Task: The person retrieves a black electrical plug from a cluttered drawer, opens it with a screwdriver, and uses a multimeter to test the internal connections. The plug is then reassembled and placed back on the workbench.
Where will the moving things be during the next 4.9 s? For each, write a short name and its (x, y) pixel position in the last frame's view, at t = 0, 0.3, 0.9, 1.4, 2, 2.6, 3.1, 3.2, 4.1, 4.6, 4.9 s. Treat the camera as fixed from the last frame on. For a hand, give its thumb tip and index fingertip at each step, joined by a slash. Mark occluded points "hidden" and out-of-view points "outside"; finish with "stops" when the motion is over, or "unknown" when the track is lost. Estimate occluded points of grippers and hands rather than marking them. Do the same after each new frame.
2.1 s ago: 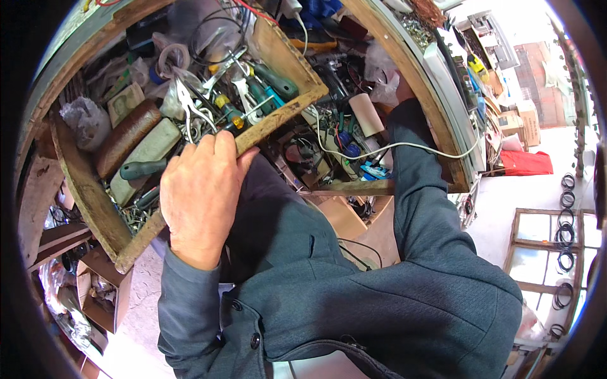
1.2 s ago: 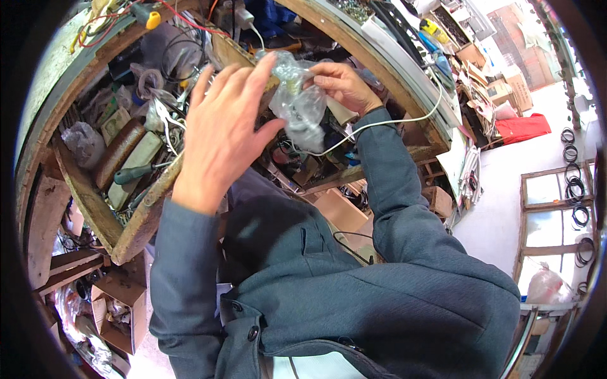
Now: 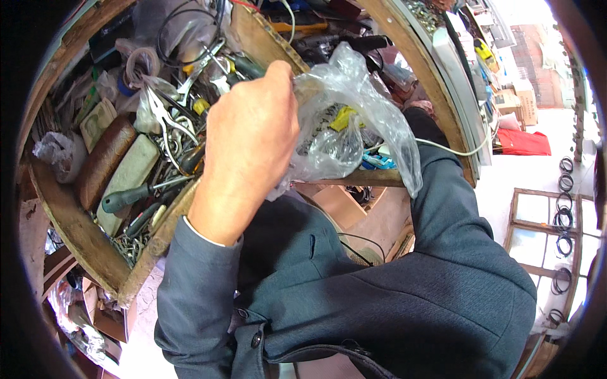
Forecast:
clear plastic bag: (346, 118) (340, 113) (347, 116) (347, 122) (335, 123) (335, 136) (358, 112) (366, 111) (388, 177) (198, 104) (310, 234)
white tape roll with yellow strip: hidden hidden hidden hidden hidden (332, 263) hidden hidden hidden hidden (223, 205)
left hand: (286, 89)/(277, 90) (283, 103)/(279, 96) (285, 90)/(278, 87) (290, 81)/(279, 84) (272, 71)/(266, 70) (286, 79)/(279, 76) (308, 116)/(314, 119) (324, 145)/(328, 147) (328, 186)/(284, 92) (94, 145)/(74, 100) (266, 221)/(194, 130)
right hand: (397, 91)/(401, 90) (416, 103)/(419, 102) (393, 92)/(396, 89) (414, 105)/(418, 101) (388, 104)/(391, 99) (330, 269)/(333, 256) (294, 144)/(292, 121) (300, 129)/(300, 105) (324, 184)/(328, 135) (299, 239)/(288, 223) (289, 328)/(436, 199)

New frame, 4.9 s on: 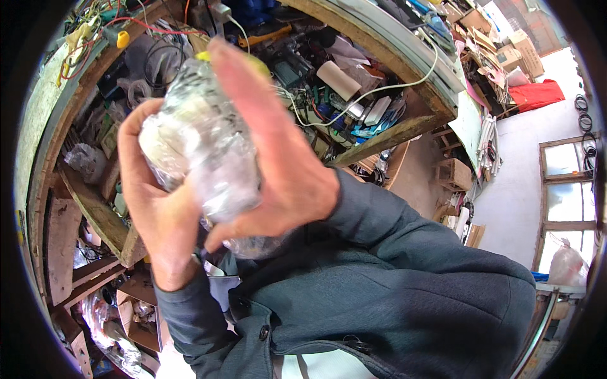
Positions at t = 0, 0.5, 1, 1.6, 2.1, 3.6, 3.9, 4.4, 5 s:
clear plastic bag: (209, 147) (216, 172) (255, 157) (327, 158) hidden hidden hidden hidden hidden
white tape roll with yellow strip: (166, 144) (147, 163) (267, 194) (324, 161) hidden hidden hidden hidden hidden
left hand: (193, 153)/(149, 105) (172, 158)/(144, 139) (242, 158)/(259, 151) (222, 101)/(208, 94) (223, 122)/(200, 134) (223, 129)/(201, 136) (224, 127)/(202, 134) stops
right hand: (218, 251)/(214, 65) (260, 216)/(239, 203) (245, 144)/(253, 101) (339, 175)/(322, 150) (379, 108)/(374, 92) (393, 73)/(403, 68) (369, 68)/(376, 63) (374, 67)/(377, 66) (376, 61)/(381, 58)

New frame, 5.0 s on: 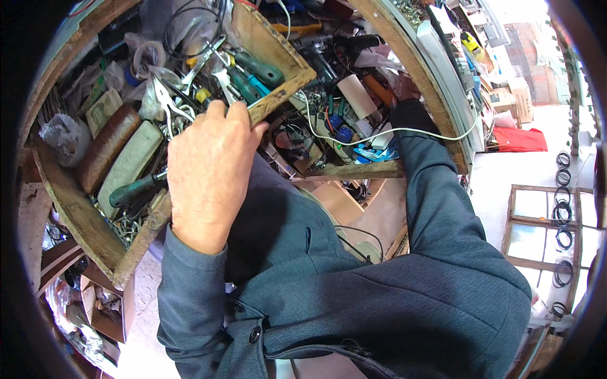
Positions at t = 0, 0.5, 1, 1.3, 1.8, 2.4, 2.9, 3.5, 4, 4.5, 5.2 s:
beige cylindrical roll: (357, 97) (357, 97) (352, 91) (378, 98) (374, 98) (376, 97) (375, 95) (368, 99) stops
right hand: (390, 82)/(394, 80) (386, 89)/(393, 85) (344, 92)/(350, 67) (376, 98)/(388, 83) (376, 87)/(398, 80) (373, 91)/(388, 75) (371, 94)/(381, 82) (363, 85)/(366, 84) (385, 76)/(388, 77) (390, 71)/(393, 71) (386, 63)/(388, 63)

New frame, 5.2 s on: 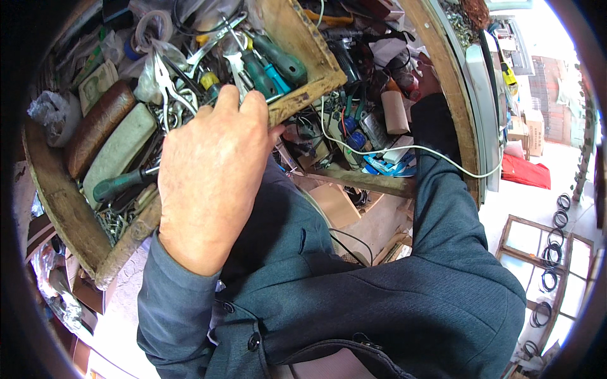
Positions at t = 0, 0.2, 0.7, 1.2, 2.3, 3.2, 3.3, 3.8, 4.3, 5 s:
white piece of paper: (389, 50) (389, 50) (389, 50) (370, 54) (372, 45) (367, 40) (368, 40) (367, 42) stops
left hand: (269, 133)/(243, 122) (269, 135)/(243, 123) (265, 140)/(241, 127) (268, 142)/(246, 125) (272, 141)/(257, 119) (270, 139)/(256, 121) (270, 139)/(256, 121) (272, 139)/(259, 119) (265, 124)/(262, 121) (279, 125)/(265, 114)
right hand: (412, 72)/(414, 72) (412, 72)/(413, 72) (399, 69)/(400, 68) (396, 69)/(398, 65) (368, 50)/(368, 47) (362, 45)/(364, 42) (361, 44)/(363, 42) (358, 43)/(360, 40) (356, 41)/(359, 39) (386, 79)/(390, 78)

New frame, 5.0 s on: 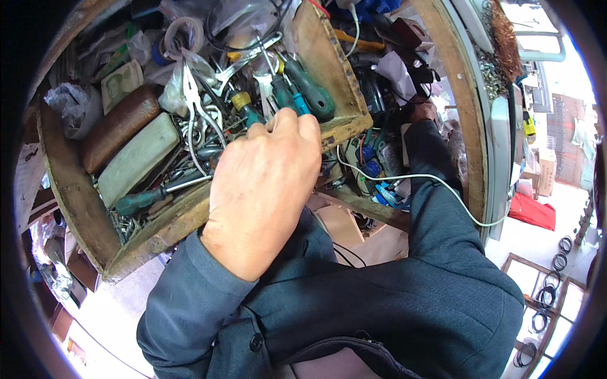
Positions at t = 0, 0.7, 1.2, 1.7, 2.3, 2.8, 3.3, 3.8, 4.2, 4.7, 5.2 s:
white piece of paper: (396, 75) (395, 68) (399, 65) hidden hidden (410, 68) (404, 71) stops
black handheld device with cable: (420, 75) (405, 78) (386, 82) (423, 82) (417, 82) (402, 80) (388, 76) hidden hidden hidden hidden
left hand: (301, 155)/(290, 144) (306, 141)/(290, 126) (301, 140)/(285, 127) (305, 143)/(292, 129) (304, 145)/(290, 131) (304, 145)/(291, 130) (299, 146)/(286, 131) stops
right hand: (408, 108)/(412, 107) (378, 83)/(385, 80) (365, 78)/(377, 59) (406, 72)/(416, 56) (397, 76)/(405, 62) (377, 74)/(390, 63) (393, 93)/(390, 92) (387, 89)/(388, 93) (388, 85)/(386, 88) (388, 87)/(388, 88) (392, 95)/(392, 84)

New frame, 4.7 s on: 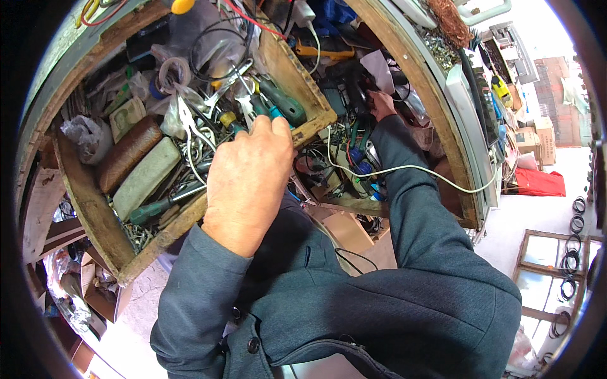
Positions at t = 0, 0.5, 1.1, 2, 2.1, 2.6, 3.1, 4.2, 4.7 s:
black electrical plug with short cord: hidden hidden hidden (384, 123) (377, 135) (341, 192) (162, 159) (126, 155) (126, 155)
left hand: (282, 154)/(268, 142) (281, 152)/(267, 141) (283, 151)/(269, 139) (290, 144)/(269, 129) (286, 148)/(265, 129) (252, 167)/(235, 136) (106, 175)/(126, 158) (115, 173)/(118, 148) (111, 179)/(117, 151)
right hand: (368, 91)/(368, 92) (371, 97)/(369, 87) (366, 90)/(366, 93) (394, 119)/(395, 117) (386, 132)/(396, 133) (352, 189)/(353, 182) (157, 136)/(158, 129) (139, 157)/(131, 132) (143, 156)/(132, 131)

